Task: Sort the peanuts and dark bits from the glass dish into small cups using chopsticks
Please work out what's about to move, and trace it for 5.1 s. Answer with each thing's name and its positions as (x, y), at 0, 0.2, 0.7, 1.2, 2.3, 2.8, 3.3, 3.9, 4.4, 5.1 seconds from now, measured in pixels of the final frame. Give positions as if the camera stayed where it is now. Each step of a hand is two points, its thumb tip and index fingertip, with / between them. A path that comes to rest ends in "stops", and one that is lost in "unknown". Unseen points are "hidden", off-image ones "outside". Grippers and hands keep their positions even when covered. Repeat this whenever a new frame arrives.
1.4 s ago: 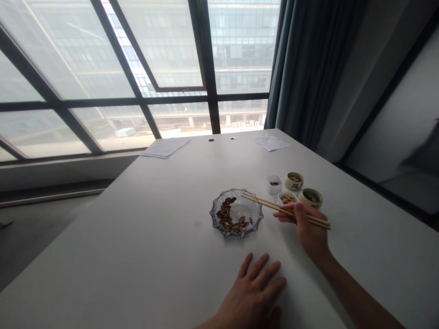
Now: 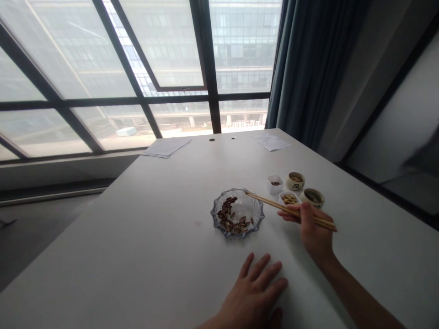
pair of wooden chopsticks: (291, 211) (316, 199) (322, 197) (292, 209) (276, 217) (317, 197) (303, 202) (271, 223) (272, 221) (275, 217)
small dark bit: (246, 193) (271, 173) hidden hidden hidden hidden hidden hidden hidden hidden
small dark bit: hidden hidden hidden hidden (237, 199) (278, 170) hidden hidden hidden hidden
right hand: (300, 200)/(288, 207) (331, 189)/(313, 196) (335, 187)/(318, 193) (302, 200)/(290, 206) (279, 212)/(271, 215) (322, 189)/(311, 193) (310, 195)/(298, 199) (272, 217)/(266, 223) (278, 213)/(270, 220) (280, 208)/(274, 215)

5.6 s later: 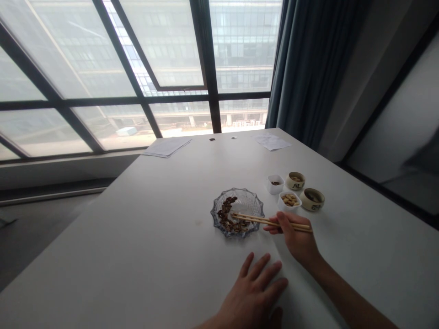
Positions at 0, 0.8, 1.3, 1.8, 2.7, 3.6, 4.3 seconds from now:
pair of wooden chopsticks: (272, 222) (275, 220) (276, 219) (277, 220) (319, 196) (279, 222) (263, 207)
right hand: (275, 212)/(270, 221) (277, 211)/(274, 219) (281, 209)/(276, 219) (281, 209)/(275, 218) (331, 189)/(315, 194) (282, 215)/(274, 225) (245, 190)/(255, 213)

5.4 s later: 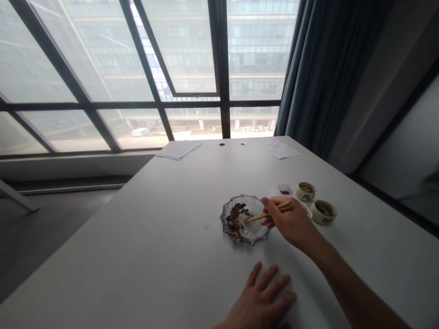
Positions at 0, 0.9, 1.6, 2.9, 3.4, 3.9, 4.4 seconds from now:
pair of wooden chopsticks: (270, 213) (288, 214) (293, 228) (295, 228) (332, 209) (297, 224) (286, 227)
small dark bit: hidden hidden hidden (251, 213) (289, 183) hidden hidden
right hand: (261, 198)/(265, 216) (283, 200)/(281, 211) (298, 215)/(290, 226) (303, 214)/(293, 225) (343, 201)/(328, 206) (304, 218)/(294, 221) (289, 220)/(283, 226)

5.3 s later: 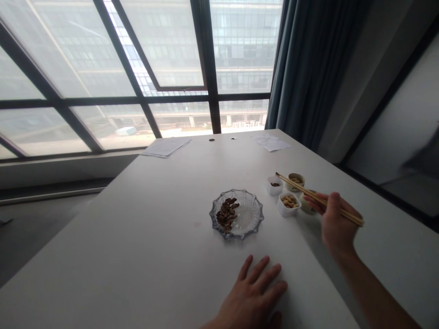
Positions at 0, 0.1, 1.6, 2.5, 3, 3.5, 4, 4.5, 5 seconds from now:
pair of wooden chopsticks: (320, 199) (318, 199) (271, 220) (317, 198) (282, 217) (273, 221) (275, 218) (323, 197) (312, 200)
small dark bit: hidden hidden hidden hidden hidden hidden (233, 210) (278, 173) hidden
right hand: (333, 189)/(317, 195) (325, 190)/(313, 195) (276, 214)/(269, 219) (330, 190)/(314, 195) (287, 209)/(279, 215) (277, 213)/(271, 221) (283, 210)/(277, 217) (337, 188)/(321, 195) (323, 192)/(309, 198)

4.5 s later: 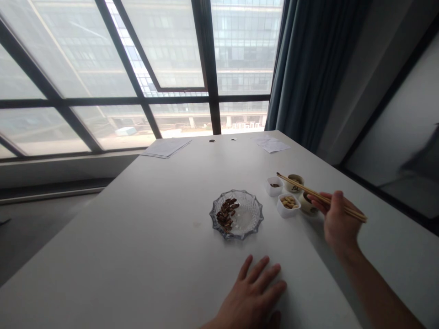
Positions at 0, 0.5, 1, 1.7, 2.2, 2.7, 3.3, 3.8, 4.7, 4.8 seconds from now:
pair of wooden chopsticks: (322, 197) (311, 200) (269, 221) (274, 221) (282, 219) (318, 200) (303, 204) (290, 215) (267, 229) (265, 230)
small dark bit: hidden hidden hidden hidden (239, 206) (276, 175) hidden hidden hidden hidden
right hand: (336, 188)/(320, 196) (322, 192)/(308, 198) (272, 215)/(266, 221) (279, 212)/(272, 221) (289, 210)/(279, 217) (331, 192)/(315, 197) (313, 200)/(301, 201) (299, 210)/(287, 212) (271, 224)/(263, 229) (268, 226)/(261, 231)

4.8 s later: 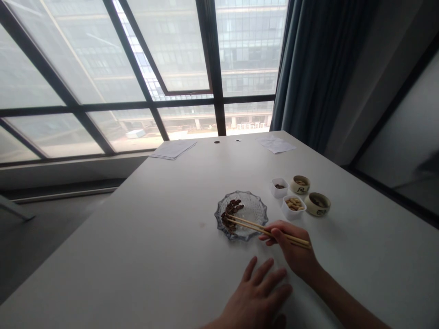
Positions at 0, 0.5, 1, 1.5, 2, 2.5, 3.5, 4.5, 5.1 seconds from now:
pair of wooden chopsticks: (269, 231) (273, 227) (324, 198) (310, 204) (267, 227) (264, 229) (326, 200) (270, 224) (267, 225)
small dark bit: hidden (231, 213) (280, 172) hidden hidden hidden hidden hidden hidden
right hand: (272, 228)/(265, 232) (279, 220)/(270, 227) (334, 189)/(320, 195) (321, 197)/(308, 201) (272, 223)/(265, 230) (268, 223)/(259, 229) (335, 193)/(322, 196) (273, 222)/(265, 226) (270, 220)/(262, 224)

